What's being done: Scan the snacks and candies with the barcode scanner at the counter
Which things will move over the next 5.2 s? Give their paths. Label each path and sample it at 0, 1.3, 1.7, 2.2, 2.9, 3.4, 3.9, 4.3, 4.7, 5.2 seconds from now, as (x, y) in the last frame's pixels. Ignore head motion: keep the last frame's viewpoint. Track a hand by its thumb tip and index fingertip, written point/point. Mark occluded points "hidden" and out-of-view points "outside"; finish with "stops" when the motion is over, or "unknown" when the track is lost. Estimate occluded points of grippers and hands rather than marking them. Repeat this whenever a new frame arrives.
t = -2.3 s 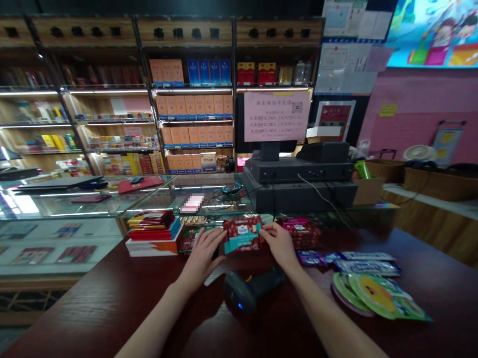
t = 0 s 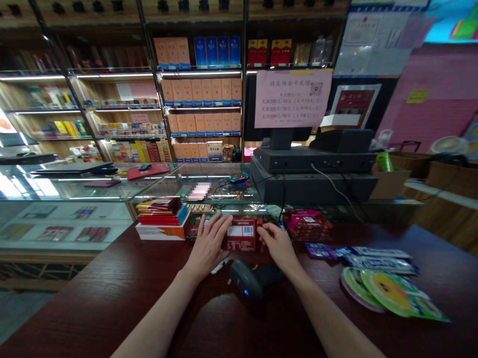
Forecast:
teal and brown chocolate packet: (241, 235) (211, 219) (210, 220) (210, 220) (210, 219) (213, 220) (234, 231) (244, 237) (243, 234) (248, 231)
black handheld barcode scanner: (254, 278) (255, 278) (251, 262) (252, 253) (252, 271) (255, 283) stops
left hand: (226, 246)/(231, 218) (200, 234)/(198, 208) (199, 234)/(199, 209) (199, 234)/(199, 209) (200, 234)/(199, 209) (203, 234)/(201, 210) (220, 242)/(224, 219) (227, 247)/(234, 225) (224, 241)/(217, 214) (229, 242)/(222, 213)
right hand: (258, 228)/(257, 233) (270, 292)/(253, 261) (261, 274)/(252, 250) (259, 269)/(253, 248) (264, 287)/(253, 262) (270, 301)/(254, 270) (262, 241)/(259, 231) (259, 242)/(257, 240) (260, 240)/(259, 244) (265, 237)/(264, 240)

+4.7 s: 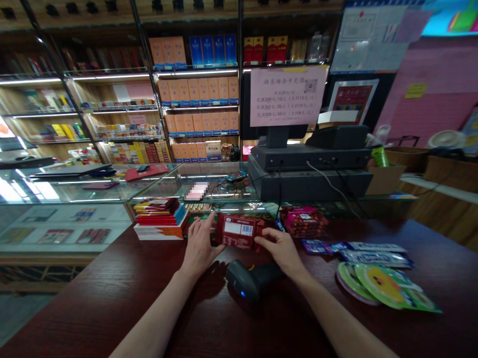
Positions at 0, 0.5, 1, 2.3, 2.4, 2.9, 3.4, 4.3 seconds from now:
teal and brown chocolate packet: (240, 232) (244, 229) (241, 232) (239, 229) (239, 227) (214, 217) (204, 221) (202, 223)
left hand: (221, 240)/(214, 213) (226, 240)/(218, 212) (217, 233)/(219, 235) (219, 237)/(224, 224) (222, 241)/(223, 222) (201, 231)/(204, 211) (187, 232)/(192, 215) (187, 233)/(193, 222)
right hand: (256, 238)/(256, 242) (261, 234)/(260, 237) (261, 233)/(257, 233) (259, 239)/(255, 226) (255, 245)/(255, 222) (236, 232)/(230, 211) (221, 235)/(218, 213) (215, 233)/(216, 219)

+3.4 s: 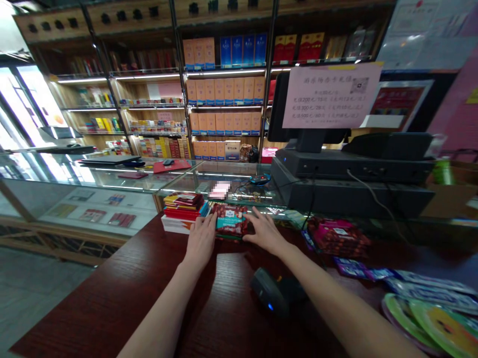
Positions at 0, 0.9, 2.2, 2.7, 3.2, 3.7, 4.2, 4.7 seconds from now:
pink and brown chocolate packet: (338, 232) (338, 232) (338, 232) (338, 232) (338, 232) (338, 232) (339, 231) (348, 234)
left hand: (212, 230)/(217, 213) (211, 231)/(217, 221) (223, 230)/(226, 220) (248, 231)/(253, 227) (289, 233)/(293, 227) (311, 232)/(324, 223) (320, 234)/(330, 228) (329, 241)/(339, 234)
right hand: (244, 238)/(242, 215) (238, 235)/(239, 220) (257, 235)/(256, 217) (303, 236)/(296, 220) (347, 237)/(340, 223) (359, 236)/(353, 226) (361, 234)/(348, 231) (374, 238)/(356, 234)

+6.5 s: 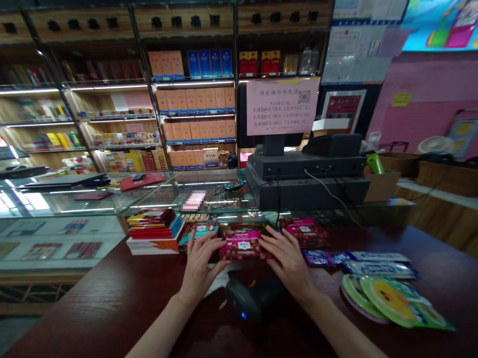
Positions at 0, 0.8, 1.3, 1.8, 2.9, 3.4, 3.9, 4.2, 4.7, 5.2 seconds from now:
black handheld barcode scanner: (252, 296) (252, 296) (252, 296) (252, 296) (250, 295) (244, 279) (244, 277) (248, 295) (249, 300) (250, 300)
pink and brown chocolate packet: (242, 244) (238, 245) (239, 250) (233, 250) (203, 233) (202, 232) (201, 233) (202, 232) (209, 235) (229, 249)
left hand: (227, 258)/(225, 244) (230, 255)/(215, 226) (228, 259)/(229, 232) (223, 262)/(227, 235) (202, 246)/(193, 222) (201, 246)/(191, 223) (201, 245)/(190, 223) (200, 245)/(190, 222) (207, 248)/(197, 226) (224, 260)/(221, 237)
right hand: (268, 253)/(258, 243) (258, 241)/(263, 253) (256, 244)/(257, 251) (257, 241)/(253, 241) (264, 304)/(249, 284) (254, 298)/(247, 273) (255, 297)/(247, 273) (262, 314)/(251, 287) (260, 308)/(250, 283) (260, 248)/(256, 235)

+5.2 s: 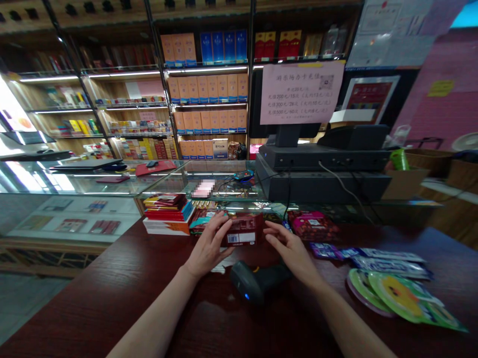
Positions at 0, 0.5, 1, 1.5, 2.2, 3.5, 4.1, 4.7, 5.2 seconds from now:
pink and brown chocolate packet: (240, 231) (244, 235) (242, 233) (243, 232) (244, 232) (226, 215) (212, 216) (208, 217) (207, 217)
left hand: (232, 243)/(231, 222) (234, 246)/(231, 223) (234, 241)/(216, 211) (232, 242)/(229, 226) (229, 235)/(227, 232) (210, 230)/(209, 206) (195, 227)/(198, 206) (193, 227)/(199, 215) (194, 227)/(200, 217)
right hand: (267, 235)/(264, 223) (264, 241)/(265, 246) (263, 240)/(267, 246) (266, 235)/(267, 240) (267, 234)/(263, 233) (246, 236)/(243, 211) (229, 231)/(226, 208) (222, 229)/(222, 211) (219, 227)/(222, 212)

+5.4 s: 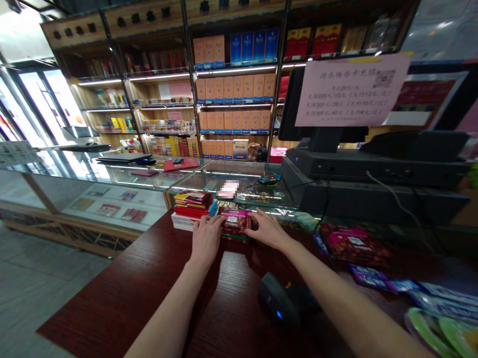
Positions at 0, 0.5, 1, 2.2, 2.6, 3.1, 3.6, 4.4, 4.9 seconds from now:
pink and brown chocolate packet: (356, 242) (356, 242) (356, 242) (356, 242) (356, 242) (355, 242) (352, 241) (359, 246) (334, 236)
left hand: (220, 227)/(227, 218) (221, 227)/(227, 218) (227, 228)/(232, 214) (279, 238)/(288, 233) (309, 241)/(322, 233) (322, 240)/(333, 229) (324, 243)/(335, 231) unknown
right hand: (246, 231)/(247, 215) (246, 230)/(247, 215) (256, 231)/(257, 213) (361, 249)/(354, 230) (377, 248)/(371, 233) (382, 247)/(369, 235) (377, 247)/(361, 237) (392, 265)/(375, 243) (358, 249)/(344, 236)

